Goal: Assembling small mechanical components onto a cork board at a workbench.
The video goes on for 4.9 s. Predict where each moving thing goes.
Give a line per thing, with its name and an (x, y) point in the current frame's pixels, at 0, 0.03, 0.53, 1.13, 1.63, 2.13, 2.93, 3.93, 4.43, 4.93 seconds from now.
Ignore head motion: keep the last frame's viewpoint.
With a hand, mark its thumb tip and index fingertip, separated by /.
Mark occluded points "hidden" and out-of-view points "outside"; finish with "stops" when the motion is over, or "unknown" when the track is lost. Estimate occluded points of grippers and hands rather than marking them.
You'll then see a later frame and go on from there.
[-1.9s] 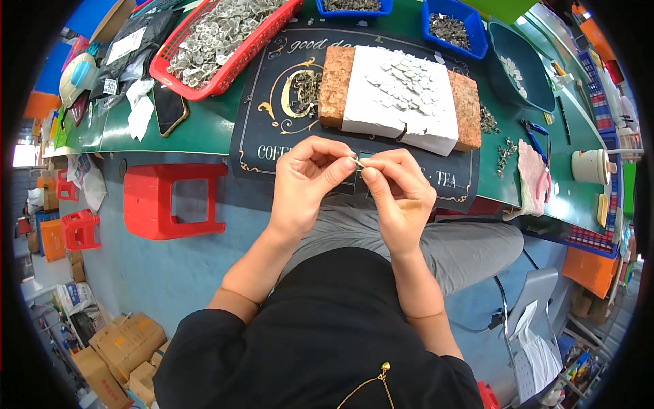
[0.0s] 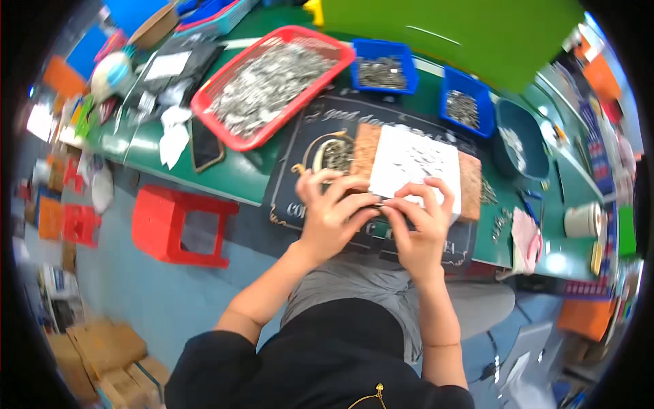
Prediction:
small white heart-shaped piece: (378, 207) (377, 206) (235, 111) hidden hidden hidden hidden hidden hidden hidden
small white heart-shaped piece: hidden hidden hidden (379, 153) (392, 171) (421, 233) (426, 241) (382, 199) (383, 203) (375, 213)
small metal clip: hidden hidden (498, 202) (474, 216) (436, 221) (431, 233) (428, 243) hidden hidden hidden
left hand: (372, 218)/(370, 198) (364, 210)/(361, 193) (234, 112)/(235, 111) (369, 160)/(374, 148) (390, 177)/(394, 160) (412, 224)/(429, 231) (423, 244)/(426, 243) (376, 201)/(379, 171) (331, 177)/(329, 161) (320, 184)/(318, 173)
right hand: (390, 211)/(390, 204) (389, 211)/(390, 201) (498, 208)/(502, 201) (477, 217)/(478, 205) (432, 222)/(435, 212) (424, 238)/(432, 223) (426, 248)/(439, 234) (389, 201)/(390, 194) (389, 209)/(393, 201) (379, 220)/(379, 213)

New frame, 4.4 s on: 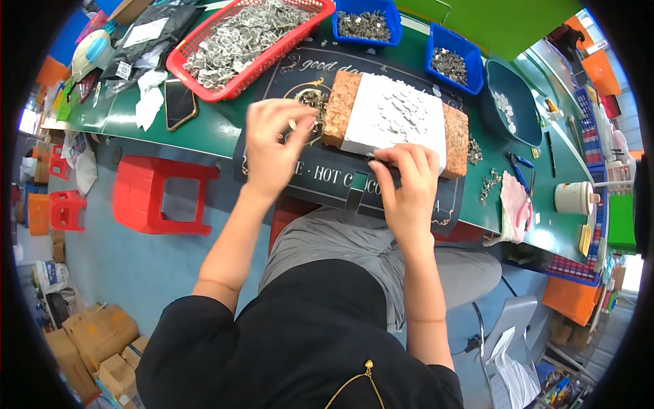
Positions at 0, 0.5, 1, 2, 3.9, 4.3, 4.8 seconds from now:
pink-handled pliers: (528, 202) (528, 202) (528, 202) (528, 202) (438, 234) (431, 235) (433, 232)
small white heart-shaped piece: (371, 156) (362, 166) (360, 163) (364, 171) (419, 191) (414, 194) (412, 185)
left hand: (316, 127)/(315, 110) (304, 134)/(302, 123) (351, 168)/(355, 159) (355, 175)/(359, 162) (413, 173)/(426, 179) (410, 176)/(423, 184) (404, 169)/(420, 175)
right hand: (377, 163)/(382, 155) (366, 173)/(367, 167) (363, 173)/(365, 167) (367, 178)/(370, 171) (450, 243)/(436, 235) (442, 243)/(431, 235) (445, 239)/(429, 235)

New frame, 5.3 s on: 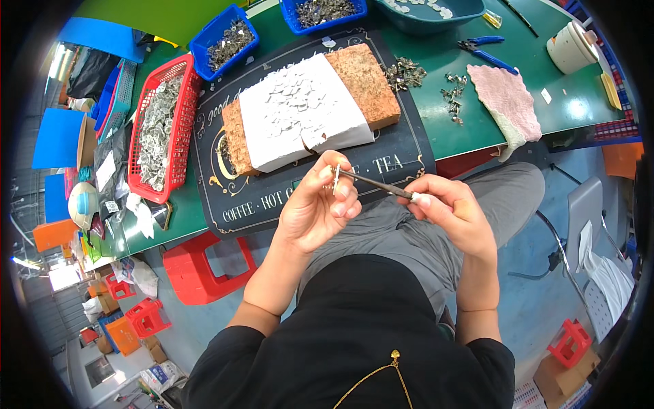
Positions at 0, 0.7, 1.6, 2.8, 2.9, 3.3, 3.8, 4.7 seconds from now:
pink-handled pliers: (409, 195) (475, 155) (512, 95) stops
small white heart-shaped piece: (336, 178) (332, 177) (309, 170) (305, 151) (299, 159) hidden hidden hidden
small white heart-shaped piece: hidden hidden hidden hidden hidden hidden (308, 142) (329, 152)
small metal clip: hidden hidden hidden hidden hidden hidden (449, 120) (337, 151)
left hand: (320, 166)/(340, 157) (315, 175)/(326, 159) (309, 181)/(287, 165) (303, 160)/(294, 154) (282, 167)/(272, 161) (162, 169)/(154, 159) (306, 150)/(300, 134) (323, 162)/(318, 156)
right hand: (416, 198)/(401, 203) (472, 155)/(462, 142) (324, 170)/(323, 163) (313, 154)/(309, 149) (326, 154)/(322, 147) (465, 108)/(467, 97) (454, 127)/(458, 121) (340, 158)/(340, 148)

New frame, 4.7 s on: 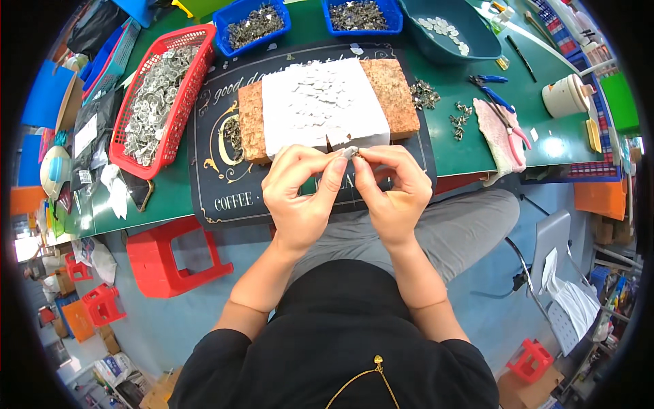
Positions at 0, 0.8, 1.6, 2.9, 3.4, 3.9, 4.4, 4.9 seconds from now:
small white heart-shaped piece: (349, 152) (326, 169) (312, 145) (285, 173) (293, 169) (314, 150) (311, 146) (316, 137)
small metal clip: (357, 153) (327, 171) hidden hidden hidden hidden hidden hidden
left hand: (343, 162)/(339, 155) (321, 178)/(314, 170) (313, 149)/(291, 121) (282, 184)/(271, 178) (287, 183)/(278, 171) (309, 158)/(301, 142) (310, 154)/(300, 140) (312, 143)/(301, 133)
right hand: (358, 161)/(362, 151) (329, 176)/(333, 170) (323, 143)/(321, 140) (297, 184)/(294, 177) (302, 179)/(302, 170) (328, 155)/(328, 147) (329, 151)/(328, 143) (326, 139)/(326, 133)

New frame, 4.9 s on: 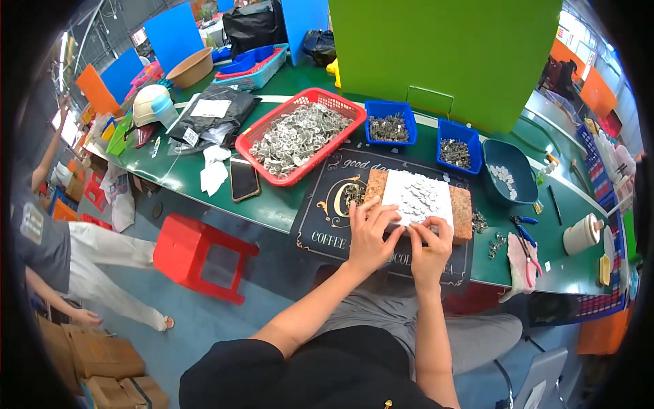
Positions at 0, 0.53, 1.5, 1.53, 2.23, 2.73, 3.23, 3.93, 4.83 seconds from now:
small white heart-shaped piece: hidden hidden hidden hidden hidden (389, 235) (402, 228) (440, 261) (435, 265)
small metal clip: hidden hidden hidden hidden (487, 252) (477, 253) (477, 264) (460, 275) (448, 276)
left hand: (399, 229)/(397, 219) (350, 199)/(349, 192) (269, 168)/(261, 159) (271, 176)/(263, 165) (379, 241)/(385, 232) (384, 240)/(385, 238) (397, 230)/(400, 223) (437, 254)/(435, 254) (435, 261)/(431, 266)
right hand: (412, 230)/(414, 226) (417, 249)/(421, 237) (417, 258)/(419, 245) (415, 258)/(417, 247) (491, 256)/(495, 255) (479, 260)/(484, 258) (476, 268)/(479, 260) (456, 278)/(460, 269) (438, 282)/(446, 272)

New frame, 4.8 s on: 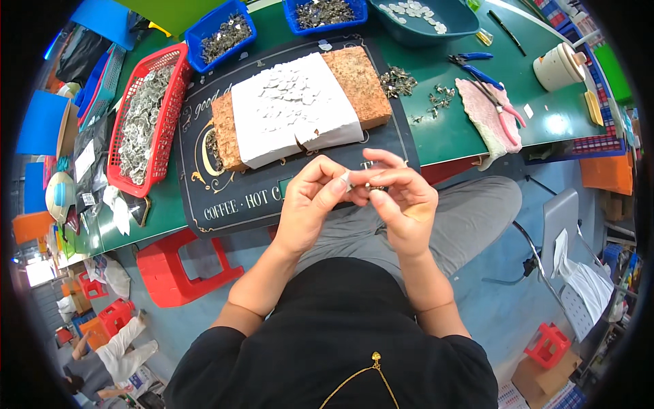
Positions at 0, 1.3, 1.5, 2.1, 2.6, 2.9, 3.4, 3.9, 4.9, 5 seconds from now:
small white heart-shaped piece: (345, 181) (345, 187) (347, 188) (353, 188) (346, 195) (340, 200) (332, 198) (320, 196) (289, 152) (289, 151)
small metal clip: (374, 187) (348, 191) hidden hidden hidden hidden hidden (322, 199) hidden hidden
left hand: (340, 177)/(342, 183) (338, 187)/(339, 201) (342, 185)/(346, 196) (350, 196)/(343, 194) (339, 206)/(335, 198) (333, 210)/(329, 201) (349, 230)/(347, 225) (311, 199)/(307, 194) (288, 158)/(253, 130) (289, 159)/(255, 130)
right hand: (363, 201)/(366, 184) (359, 190)/(352, 180) (357, 192)/(349, 185) (357, 193)/(354, 182) (348, 201)/(346, 190) (348, 201)/(344, 196) (360, 226)/(363, 224) (327, 209)/(327, 191) (300, 151)/(296, 146) (299, 151)/(296, 146)

